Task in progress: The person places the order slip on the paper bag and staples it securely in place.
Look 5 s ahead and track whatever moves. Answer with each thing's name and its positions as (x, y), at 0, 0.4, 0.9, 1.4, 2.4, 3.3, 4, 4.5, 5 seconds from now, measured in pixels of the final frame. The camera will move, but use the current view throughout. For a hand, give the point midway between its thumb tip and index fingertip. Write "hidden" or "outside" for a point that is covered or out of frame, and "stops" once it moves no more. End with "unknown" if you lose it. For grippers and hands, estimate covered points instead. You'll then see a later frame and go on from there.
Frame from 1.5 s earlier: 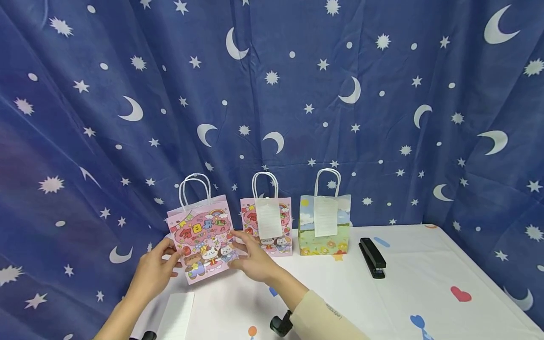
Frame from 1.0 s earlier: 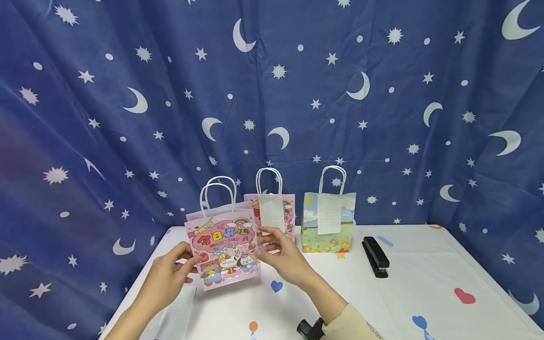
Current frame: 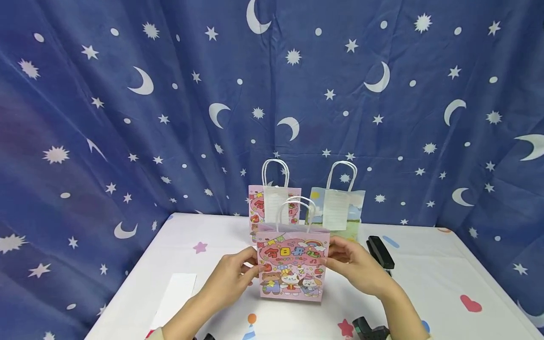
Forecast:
pink cartoon paper bag: (292, 263) (299, 267) (300, 267) (300, 268) (299, 269) (301, 269) stops
left hand: (261, 268) (268, 271) (278, 239) (286, 239) (285, 239) (273, 238) (223, 263) (184, 280) (180, 284)
right hand: (320, 258) (325, 252) (323, 241) stops

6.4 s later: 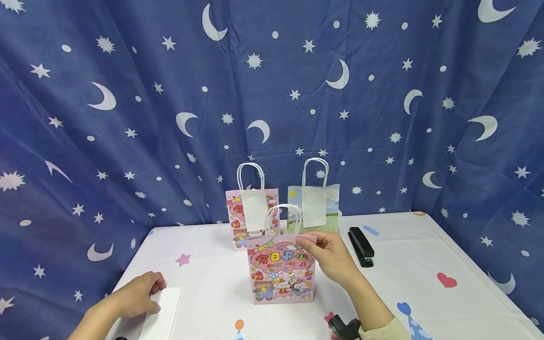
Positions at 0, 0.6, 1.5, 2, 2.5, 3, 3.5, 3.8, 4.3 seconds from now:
white order slip: (160, 316) (163, 312) (227, 291) (254, 271) (268, 265) (279, 261) stops
left hand: (162, 300) (161, 294) (218, 270) (244, 257) (259, 244) (273, 245) stops
right hand: (296, 240) (295, 240) (296, 241) (295, 241) (295, 242) (296, 243) (293, 246) (294, 245) (308, 236)

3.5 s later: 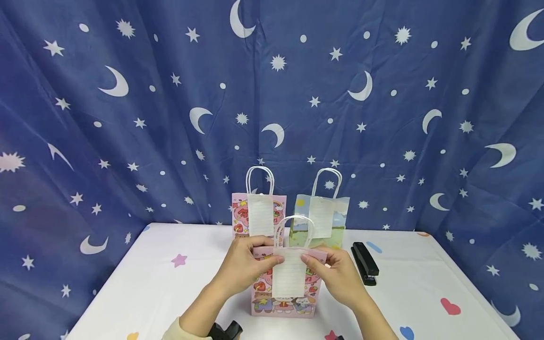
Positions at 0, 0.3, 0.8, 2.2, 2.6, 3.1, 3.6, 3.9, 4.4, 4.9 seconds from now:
black stapler: (365, 263) (365, 263) hidden (364, 262) (362, 262) (363, 257) (365, 235) (364, 227) (364, 225) (355, 244)
right hand: (302, 257) (302, 257) (318, 248) (368, 258) (363, 257) (366, 249) (370, 234) (367, 228) (358, 228) (339, 247)

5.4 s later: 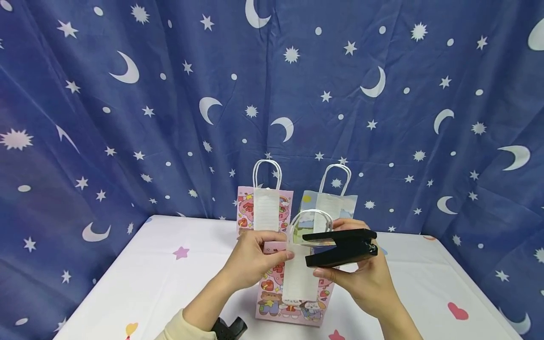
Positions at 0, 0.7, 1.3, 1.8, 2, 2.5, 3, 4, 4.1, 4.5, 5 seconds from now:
black stapler: (341, 247) (332, 243) (319, 244) stops
left hand: (293, 251) (295, 258) (295, 258) (294, 256) (292, 253) (303, 263) (305, 261) (308, 259) (308, 259) (308, 258) (301, 258)
right hand: (323, 250) (329, 238) (318, 242) (308, 251) stops

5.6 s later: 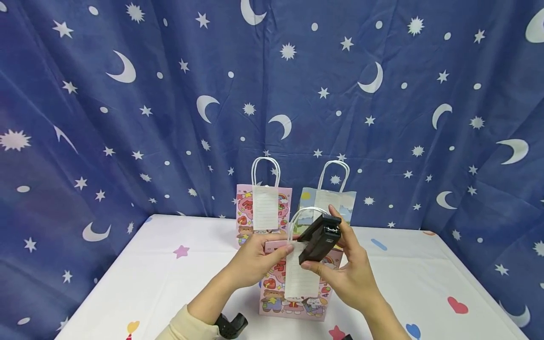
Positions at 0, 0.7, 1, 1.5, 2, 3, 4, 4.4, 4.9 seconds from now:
black stapler: (320, 239) (354, 233) (375, 221) (378, 210) (386, 217) (381, 239) (372, 260) (372, 265) (372, 265)
right hand: (317, 237) (339, 232) (358, 222) (368, 213) (386, 213) (381, 232) (372, 253) (371, 257) (374, 247)

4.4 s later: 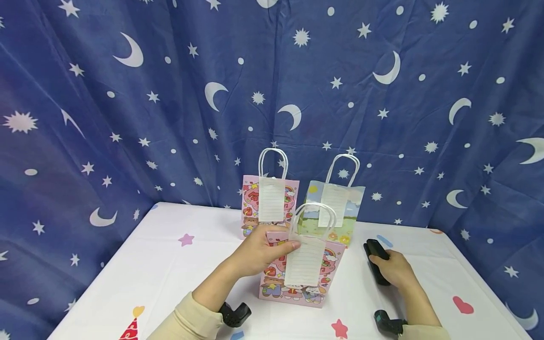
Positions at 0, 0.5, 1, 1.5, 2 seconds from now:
pink cartoon paper bag: (300, 269) (299, 270) (298, 268) (296, 267) (299, 250)
white order slip: (305, 261) (304, 259) (302, 256) (301, 257) (304, 240)
left hand: (302, 240) (299, 242) (291, 253) (278, 271) (273, 244)
right hand: (376, 253) (380, 244) (338, 256) (317, 273) (318, 253)

